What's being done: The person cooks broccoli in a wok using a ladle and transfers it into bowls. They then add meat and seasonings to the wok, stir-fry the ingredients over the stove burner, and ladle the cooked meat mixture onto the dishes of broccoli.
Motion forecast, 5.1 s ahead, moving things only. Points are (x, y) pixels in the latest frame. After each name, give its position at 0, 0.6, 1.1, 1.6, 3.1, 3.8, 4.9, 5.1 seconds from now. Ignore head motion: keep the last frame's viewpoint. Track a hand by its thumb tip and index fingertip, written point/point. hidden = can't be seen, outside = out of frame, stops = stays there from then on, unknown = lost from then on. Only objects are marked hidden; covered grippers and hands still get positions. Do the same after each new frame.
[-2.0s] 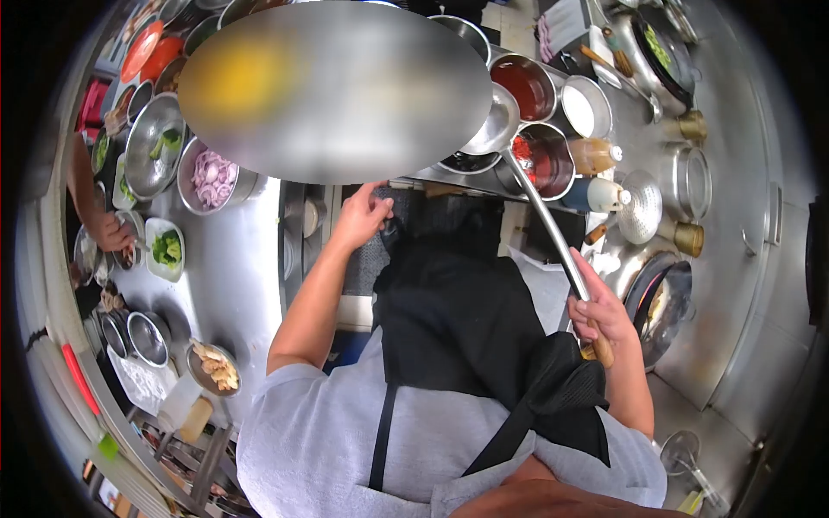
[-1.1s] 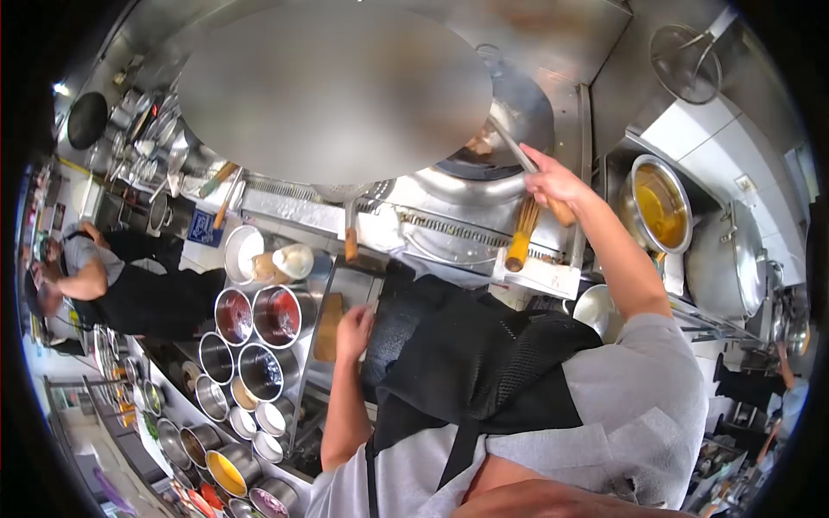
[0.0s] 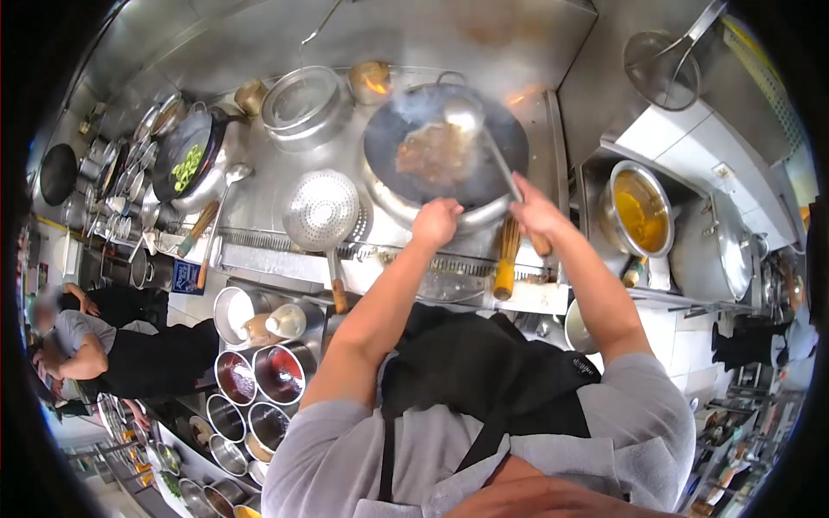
long steel ladle with wooden handle: (499, 162) (495, 189) (501, 178) (496, 172) (230, 444) (206, 459) (493, 181) (507, 170)
left hand: (458, 203)/(454, 206) (445, 225)/(451, 213) (457, 206)/(453, 208) (457, 208)/(455, 207) (375, 483)/(372, 478) (354, 480)/(351, 472) (346, 379)/(340, 367) (322, 364)/(300, 357)
right hand: (509, 210)/(508, 179) (566, 239)/(536, 210) (552, 243)/(533, 207) (503, 218)/(507, 187) (257, 444)/(237, 430) (241, 471)/(219, 447) (526, 225)/(515, 191) (520, 222)/(520, 188)

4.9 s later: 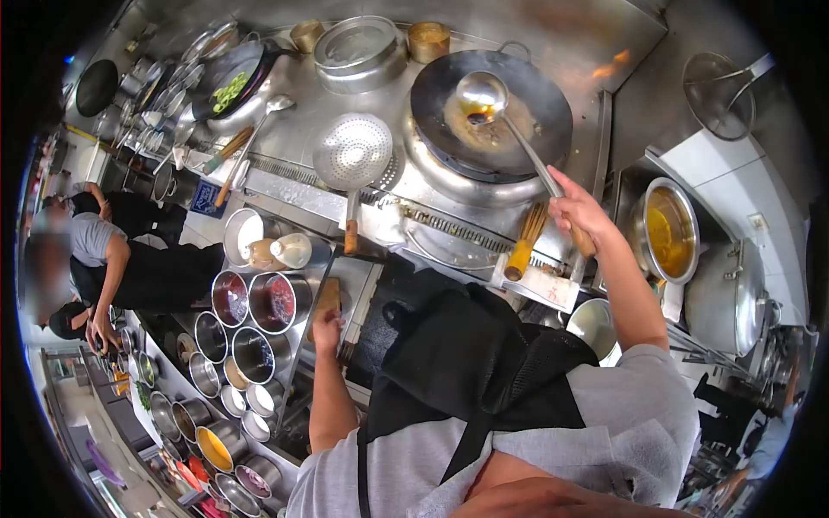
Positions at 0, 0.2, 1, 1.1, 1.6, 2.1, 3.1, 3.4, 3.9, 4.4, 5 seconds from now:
long steel ladle with wooden handle: (528, 154) (546, 150) (512, 144) (521, 149) (544, 153) (545, 141) (549, 168) (542, 183) (534, 171) (506, 159) (501, 156)
dark sauce squeeze bottle: (293, 250) (293, 250) (298, 178) (328, 141) (424, 102) (290, 245) (273, 83) (414, 84) (296, 149) (263, 249) (263, 249)
left hand: (337, 321)/(335, 309) (317, 301)/(298, 289) (313, 190)/(287, 169) (338, 149)/(320, 114) (410, 125)/(405, 90) (311, 246)/(275, 251) (355, 72)/(349, 69) (473, 92)/(471, 87) (291, 121)/(284, 114) (257, 244)/(249, 239) (461, 163)/(461, 158)
right hand: (553, 205)/(549, 170) (547, 204)/(555, 171) (523, 205)/(530, 167) (531, 217)/(540, 176) (555, 219)/(561, 181) (556, 191)/(559, 159) (560, 256)/(569, 212) (554, 257)/(558, 216) (536, 217)/(548, 183) (523, 203)/(525, 182) (550, 222)/(527, 183)

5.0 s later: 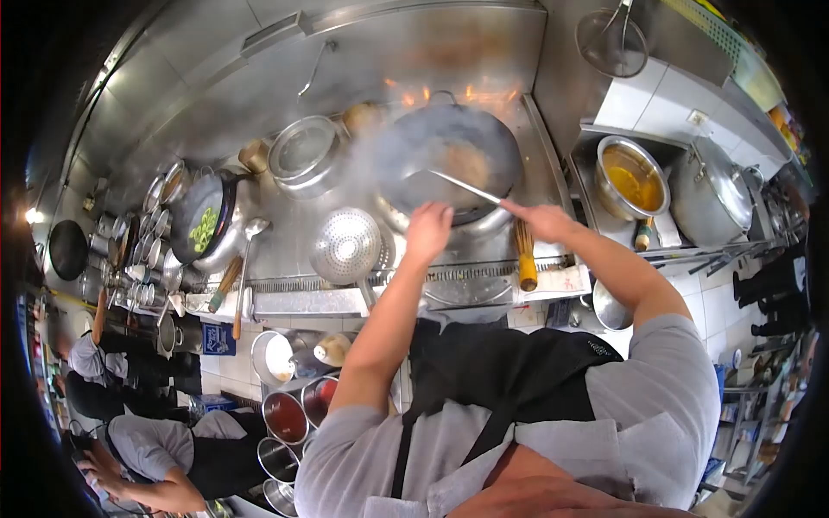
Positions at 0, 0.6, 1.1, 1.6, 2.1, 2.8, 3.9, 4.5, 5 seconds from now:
long steel ladle with wooden handle: (475, 192) (506, 192) (496, 202) (543, 184) (339, 143) (404, 94) (348, 285) (302, 350) (294, 344)
left hand: (449, 212)/(446, 208) (471, 213)/(468, 213) (580, 370)/(589, 366) (548, 372)/(552, 362) (315, 353)/(306, 347) (259, 358)/(268, 324) (290, 377)/(258, 385) stops
right hand: (538, 224)/(505, 204) (559, 237)/(532, 209) (516, 227)/(509, 194) (581, 235)/(569, 204) (357, 177)/(357, 151) (390, 122)/(399, 110) (411, 303)/(388, 283) (352, 335)/(317, 339) (333, 329)/(304, 324)

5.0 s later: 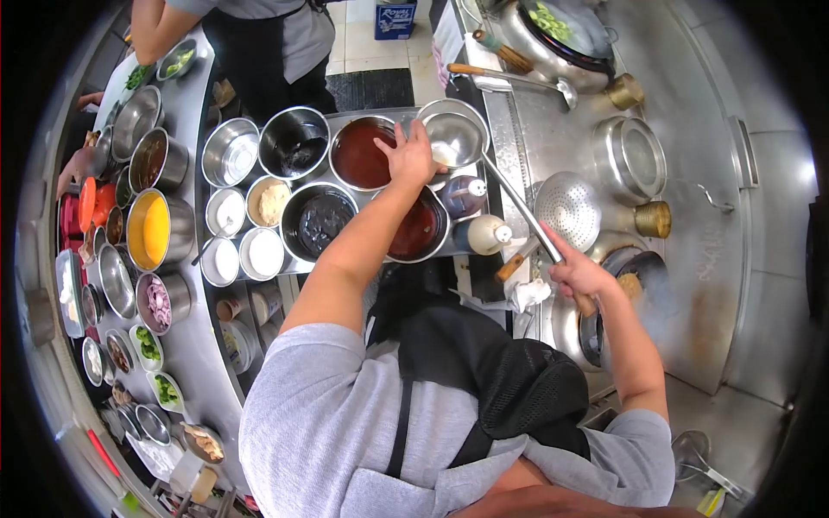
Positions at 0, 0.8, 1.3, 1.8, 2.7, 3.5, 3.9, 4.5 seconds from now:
long steel ladle with wooden handle: (517, 205) (683, 252) (624, 378) (615, 376) (620, 376) (620, 384) (621, 388) (623, 400)
white folded cloth: (530, 294) (530, 294) (530, 294) (539, 292) (604, 287) (580, 293) (590, 327) (565, 337)
left hand: (442, 168)/(418, 122) (492, 202)/(503, 169) (529, 307)/(540, 288) (527, 301)/(539, 277) (620, 275)/(618, 244) (588, 284)/(586, 279) (599, 317)/(592, 319) (580, 321)/(571, 329)
right hand: (553, 274)/(545, 224) (677, 257)/(679, 250) (596, 399)/(617, 387) (585, 398)/(603, 384) (595, 398)/(612, 387) (589, 411)/(615, 394) (582, 431)/(605, 411) (591, 431)/(615, 416)

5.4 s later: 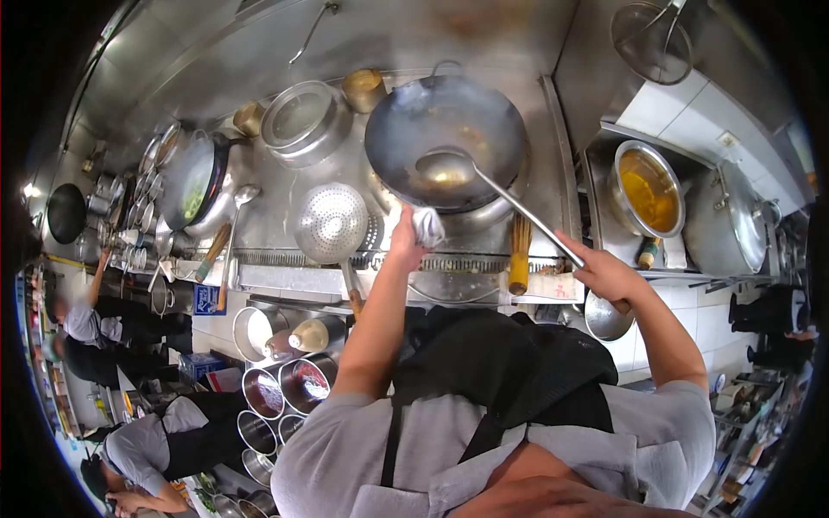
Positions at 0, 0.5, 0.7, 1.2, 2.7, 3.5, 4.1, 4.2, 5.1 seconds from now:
long steel ladle with wooden handle: (522, 212) (487, 200) (504, 237) (515, 186) (570, 236) (568, 204) (544, 213) (529, 209) (536, 211)
black wok with meat: (446, 142) (438, 180) (436, 169) (437, 174) (447, 161) (433, 177) (425, 176) (425, 165) (457, 169)
white folded cloth: (425, 227) (419, 278) (413, 219) (424, 268) (446, 220) (411, 231) (397, 229) (398, 220) (422, 264)
left hand: (406, 202)/(425, 207) (419, 254)/(426, 255) (406, 205)/(419, 208) (425, 255)/(428, 254) (438, 205)/(447, 206) (407, 217)/(417, 217) (389, 214)/(403, 218) (391, 203)/(404, 208) (428, 257)/(430, 258)
right hand: (579, 267)/(559, 226) (543, 277)/(521, 232) (560, 308)/(545, 260) (566, 267)/(545, 223) (569, 316)/(582, 275) (569, 292)/(585, 247) (537, 300)/(558, 256) (527, 295)/(546, 247) (561, 273)/(552, 244)

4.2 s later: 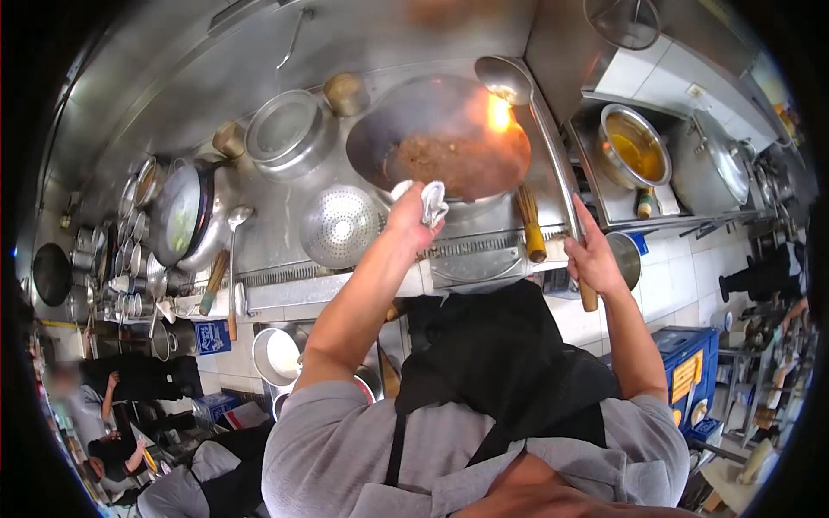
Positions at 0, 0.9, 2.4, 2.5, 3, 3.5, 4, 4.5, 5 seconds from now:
long steel ladle with wooden handle: (554, 168) (554, 173) (553, 397) (526, 406) outside outside outside outside outside
black wok with meat: (438, 148) (467, 149) (634, 326) (627, 347) (620, 388) (638, 348) (639, 333) stops
white folded cloth: (427, 201) (450, 245) (563, 227) (564, 238) (581, 267) (580, 251) (578, 252) (583, 254) (603, 267)
left hand: (418, 185)/(431, 188) (455, 237)/(456, 238) (574, 238)/(568, 242) (576, 249)/(570, 252) (592, 282)/(588, 287) (594, 264)/(587, 269) (594, 262)/(589, 266) (597, 265)/(593, 267) (624, 274)/(618, 276)
right hand: (568, 246)/(575, 200) (590, 223)/(573, 201) (466, 398)/(503, 385) (425, 384)/(467, 381) (332, 458)/(358, 485) (358, 487)/(358, 510) (362, 484)/(365, 513) (355, 485)/outside (395, 473)/(404, 506)

